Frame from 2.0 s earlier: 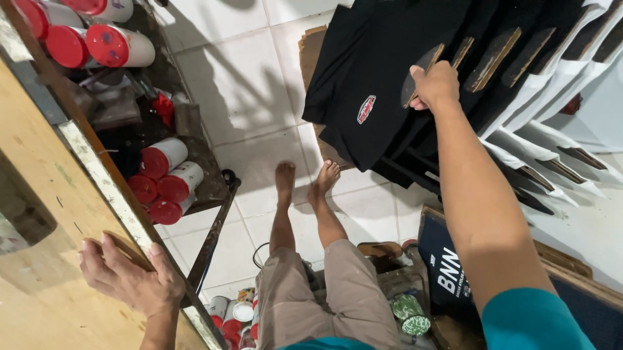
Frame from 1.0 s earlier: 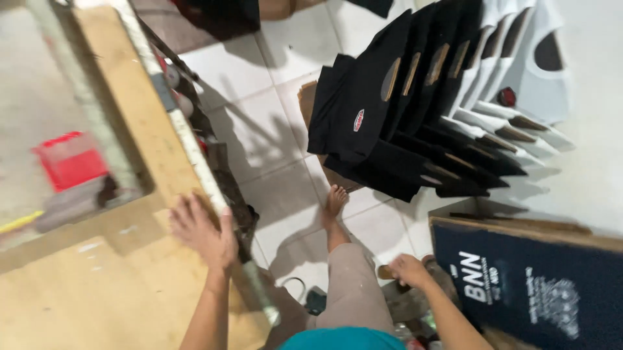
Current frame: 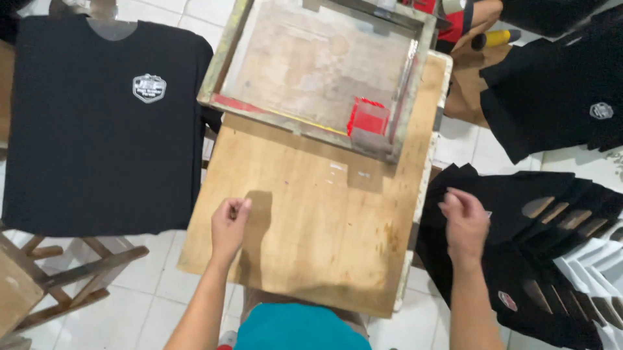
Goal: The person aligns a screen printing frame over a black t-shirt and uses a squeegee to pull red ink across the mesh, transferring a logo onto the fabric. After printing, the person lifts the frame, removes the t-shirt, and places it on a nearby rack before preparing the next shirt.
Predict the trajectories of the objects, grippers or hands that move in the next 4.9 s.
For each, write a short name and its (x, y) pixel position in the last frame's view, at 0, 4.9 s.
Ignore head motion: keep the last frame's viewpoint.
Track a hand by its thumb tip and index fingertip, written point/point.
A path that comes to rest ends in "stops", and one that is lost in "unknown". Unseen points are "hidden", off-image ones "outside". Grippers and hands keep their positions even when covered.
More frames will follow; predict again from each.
black t-shirt with white logo on a board: (107, 126) (328, 167)
left hand: (248, 203)/(245, 208) (236, 189)/(233, 208)

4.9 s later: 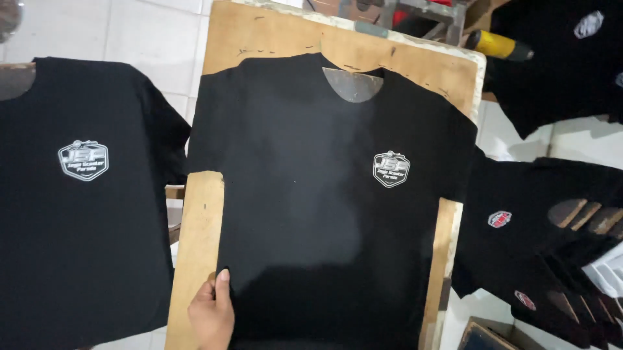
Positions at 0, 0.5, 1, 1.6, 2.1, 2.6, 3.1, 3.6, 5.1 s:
black t-shirt with white logo on a board: (329, 214) (335, 222) (335, 222) (335, 222) (335, 222) (335, 222) (335, 222) (335, 222) (321, 237)
wooden screen printing frame: hidden hidden (281, 101) (281, 105) (280, 108) (282, 109) (282, 110) stops
left hand: (220, 275)/(222, 298) (160, 175)/(151, 152) (183, 175)/(190, 187) (190, 177)/(189, 195) (195, 177)/(188, 202) (190, 176)/(188, 195) (191, 175)/(189, 195) (190, 172)/(189, 197) (228, 246)/(195, 248)

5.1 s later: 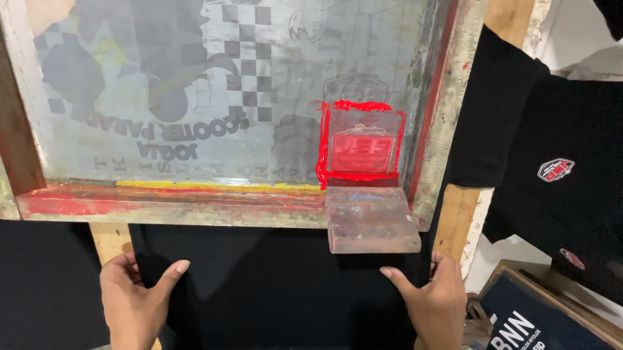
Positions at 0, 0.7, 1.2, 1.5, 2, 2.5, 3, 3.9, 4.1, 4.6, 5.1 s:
left hand: (184, 260)/(150, 265) (184, 261)/(152, 273) (180, 262)/(138, 265) (183, 263)/(151, 280) (179, 265)/(142, 280) (180, 266)/(145, 278) (177, 265)/(138, 270) (181, 264)/(142, 269) (179, 262)/(136, 264) (178, 263)/(135, 264) (177, 262)/(131, 266)
right hand: (388, 272)/(429, 262) (387, 272)/(429, 265) (407, 259)/(429, 274) (407, 259)/(430, 274) (411, 265)/(435, 276) (409, 266)/(434, 277) (408, 264)/(433, 276) (406, 261)/(435, 276) (407, 261)/(436, 275) (404, 258)/(436, 274) (408, 266)/(432, 273)

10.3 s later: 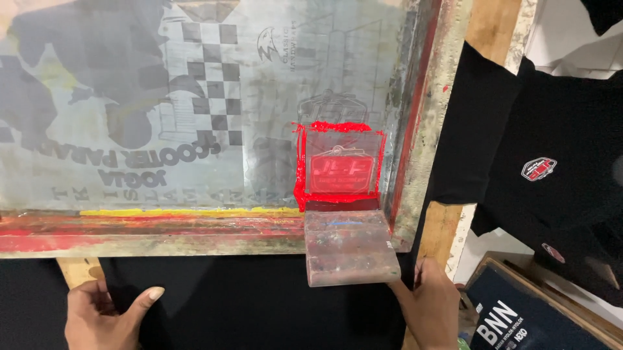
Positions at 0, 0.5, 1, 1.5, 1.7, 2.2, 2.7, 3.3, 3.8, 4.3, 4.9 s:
left hand: (155, 285)/(107, 294) (155, 287)/(107, 292) (159, 287)/(110, 295) (160, 288)/(109, 294) (160, 287)/(108, 295) (158, 287)/(107, 293) (159, 287)/(118, 306) (154, 288)/(103, 295) stops
right hand: (383, 273)/(416, 288) (385, 271)/(418, 288) (389, 277)/(416, 287) (393, 280)/(417, 287) (395, 280)/(420, 289) (392, 275)/(418, 288) (390, 277)/(419, 287) (394, 276)/(418, 291) (382, 269)/(413, 289) (382, 271)/(415, 290) (385, 273)/(415, 289)

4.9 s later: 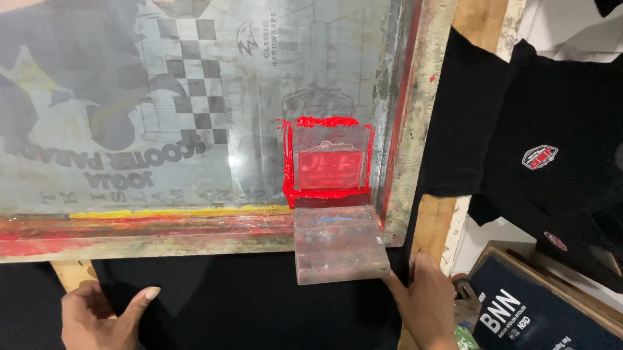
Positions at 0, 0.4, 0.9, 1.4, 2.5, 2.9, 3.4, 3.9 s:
black t-shirt with white logo on a board: (251, 277) (257, 277) (267, 278) (272, 268) (223, 311) stops
wooden screen printing frame: (183, 109) (183, 109) (185, 107) (190, 107) (171, 114) (171, 117) stops
small translucent squeegee: (339, 243) (339, 243) (339, 243) (339, 243) (328, 217) (325, 239) (333, 209) (326, 183)
left hand: (151, 286)/(100, 297) (205, 256)/(138, 241) (257, 193)/(237, 160) (282, 272)/(253, 242) (237, 234)/(212, 189) stops
right hand: (381, 267)/(412, 282) (383, 268)/(417, 283) (385, 269)/(416, 282) (390, 272)/(415, 278) (352, 236)/(343, 216) (356, 255)/(332, 229) (367, 231)/(344, 195) (352, 199)/(337, 180)

